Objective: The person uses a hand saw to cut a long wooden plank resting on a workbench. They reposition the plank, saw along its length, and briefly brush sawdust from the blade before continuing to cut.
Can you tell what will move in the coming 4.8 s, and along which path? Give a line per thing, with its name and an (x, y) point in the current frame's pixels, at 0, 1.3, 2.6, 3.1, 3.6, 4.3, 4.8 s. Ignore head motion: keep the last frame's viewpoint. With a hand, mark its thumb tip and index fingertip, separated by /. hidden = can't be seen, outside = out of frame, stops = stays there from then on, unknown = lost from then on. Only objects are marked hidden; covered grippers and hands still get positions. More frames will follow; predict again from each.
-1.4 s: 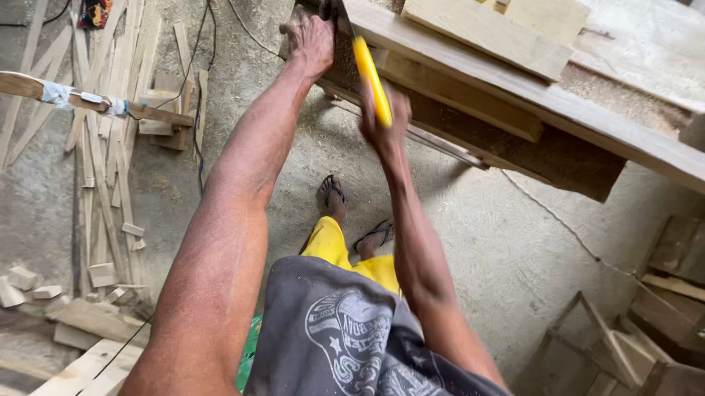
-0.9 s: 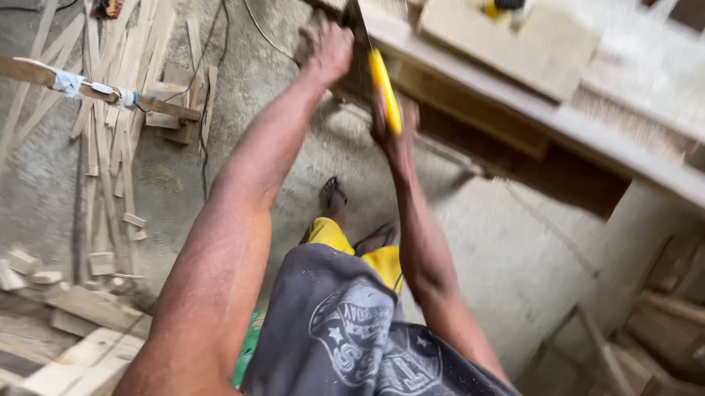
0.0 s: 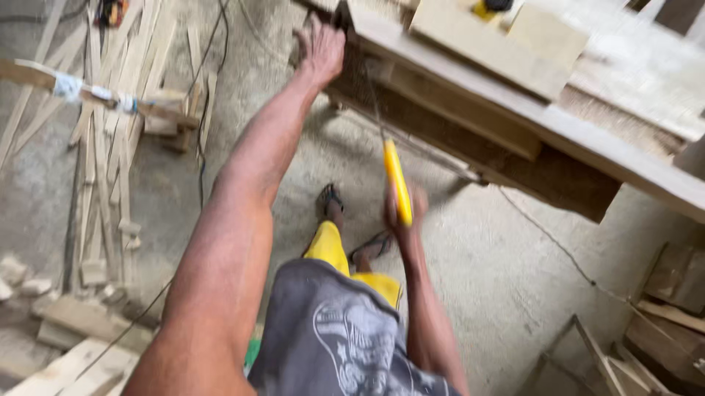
hand saw with yellow handle: (379, 121) (356, 57) (315, 19) (351, 36) (356, 51) outside outside
yellow brush with black head: (490, 7) (490, 7) (490, 7) (490, 7) (490, 7) (537, 4) hidden
left hand: (330, 46)/(334, 35) (341, 33)/(347, 35) (213, 223)/(209, 221) (287, 190)/(298, 178) (318, 149)/(333, 146) (305, 95)/(319, 103) (300, 62)/(300, 66)
right hand: (390, 188)/(387, 184) (374, 116)/(374, 129) (421, 79)/(399, 87) (415, 109)/(375, 101) (364, 132)/(339, 131) (551, 7)/outside outside

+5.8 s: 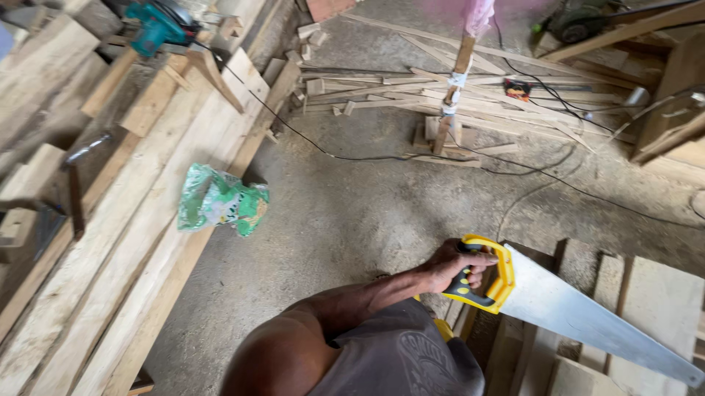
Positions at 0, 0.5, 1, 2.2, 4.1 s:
hand saw with yellow handle: (567, 308) (561, 297) (537, 281) (574, 287) (586, 288)
yellow brush with black head: hidden (524, 305) (562, 305) (607, 331) (538, 301)
left hand: (492, 263)/(489, 260) (491, 263)/(478, 265) (489, 258)/(486, 254) (494, 251)/(490, 247) (512, 241)/(513, 235)
right hand: (563, 349)/(596, 338) (519, 315)/(545, 304) (548, 291)/(571, 290) (606, 310)/(636, 316) (574, 329)/(571, 319)

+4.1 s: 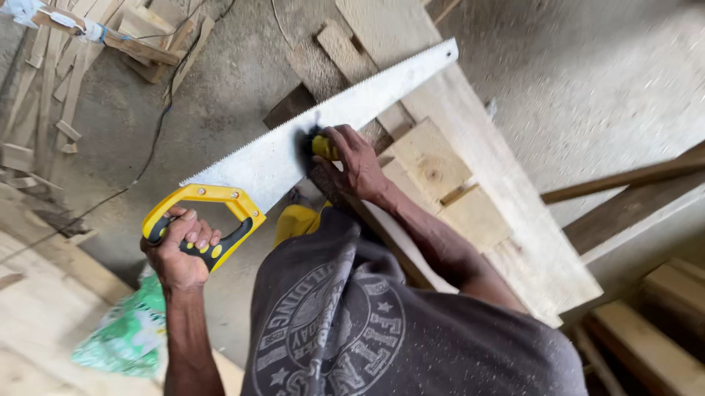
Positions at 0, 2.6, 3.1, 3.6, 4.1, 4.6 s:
hand saw with yellow handle: (292, 148) (308, 157) (322, 154) (294, 195) (280, 199) (286, 197)
yellow brush with black head: (322, 145) (347, 119) (443, 68) (384, 138) (267, 251) (269, 241)
left hand: (190, 220)/(182, 218) (211, 222)/(205, 221) (211, 228)/(203, 225) (219, 267)/(216, 264) (207, 287)/(213, 285) (205, 271)/(212, 273)
right hand: (355, 138)/(347, 132) (380, 102)/(381, 93) (426, 66)/(447, 54) (383, 125)/(395, 116) (271, 245)/(266, 214) (267, 243)/(268, 216)

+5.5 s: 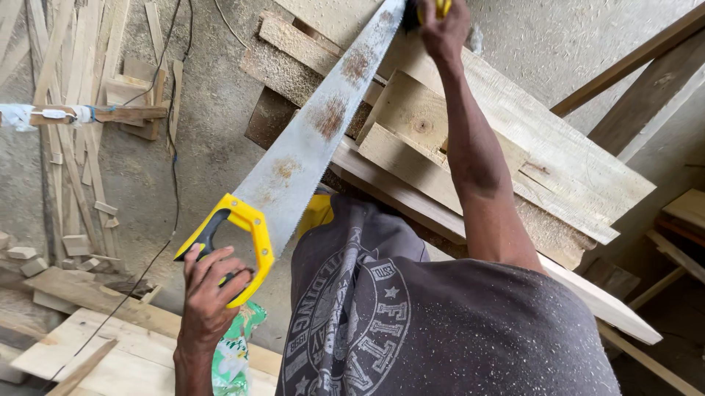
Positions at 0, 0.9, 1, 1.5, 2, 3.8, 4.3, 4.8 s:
hand saw with yellow handle: (303, 148) (263, 156) (274, 156) (418, 255) outside (469, 360) (450, 365) outside
long narrow wooden plank: (457, 211) (457, 211) (457, 211) (457, 211) (457, 211) hidden hidden (321, 110)
yellow brush with black head: (427, 9) (458, 73) (454, 77) stops
left hand: (241, 288)/(244, 279) (201, 292)/(182, 284) (203, 285)/(185, 275) (288, 297)/(283, 278) outside unknown
right hand: outside (460, 92)/(472, 53) (468, 106)/(495, 68) (323, 291)/(320, 265) outside/(460, 395) (455, 385)/(450, 380) (438, 384)/(433, 382) outside

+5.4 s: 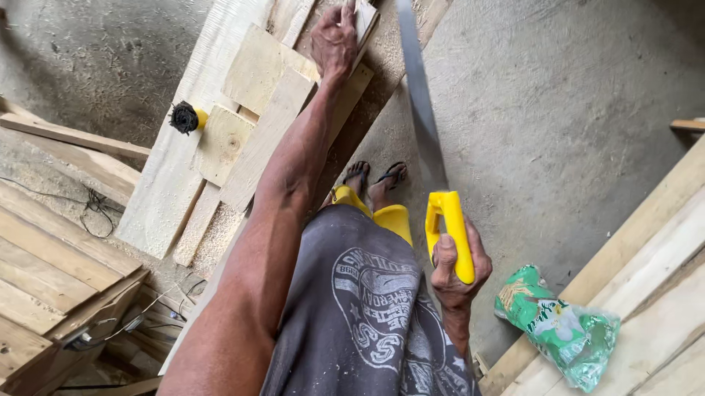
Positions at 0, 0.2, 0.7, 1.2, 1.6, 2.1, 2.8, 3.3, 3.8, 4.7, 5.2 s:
hand saw with yellow handle: (427, 143) (410, 150) (418, 202) (415, 195) (408, 179) (398, 148) (397, 143) (392, 140) (401, 214) (387, 104) (388, 137)
long narrow wooden plank: (245, 225) (247, 222) (259, 223) (259, 221) (256, 215) (254, 215) (247, 228) (234, 242) (257, 240) (276, 233) (276, 233)
left hand: (347, 9)/(350, 22) (351, 6)/(352, 16) (348, 10)/(346, 25) (352, 14)/(346, 19) (349, 13)/(350, 13) (351, 2)/(351, 19) (352, 6)/(352, 17) (353, 32)/(344, 23) (327, 123)/(288, 84) stops
right hand: (448, 236)/(455, 217) (435, 248)/(445, 228) (452, 298)/(457, 274) (452, 294)/(452, 279) (451, 278)/(447, 266) (437, 238)/(434, 239) (423, 238)/(427, 236) (407, 209)/(413, 198) (417, 295)/(426, 272) (400, 162)/(398, 160) (400, 206)/(401, 211)

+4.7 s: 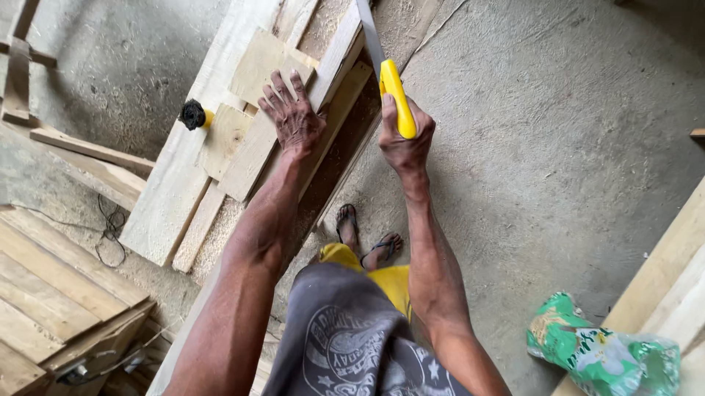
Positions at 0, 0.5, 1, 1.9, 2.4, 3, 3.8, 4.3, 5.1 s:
hand saw with yellow handle: (378, 55) (381, 92) (400, 148) (379, 49) (379, 72) (388, 105) (371, 18) (384, 93) (379, 18)
right hand: (394, 117)/(393, 120) (396, 167)/(398, 174) (417, 244)/(415, 242) (387, 97)/(386, 110) (392, 139)/(394, 150) (402, 184)/(410, 174) (379, 76)/(378, 92) (399, 166)/(400, 164) (383, 66)/(383, 73)

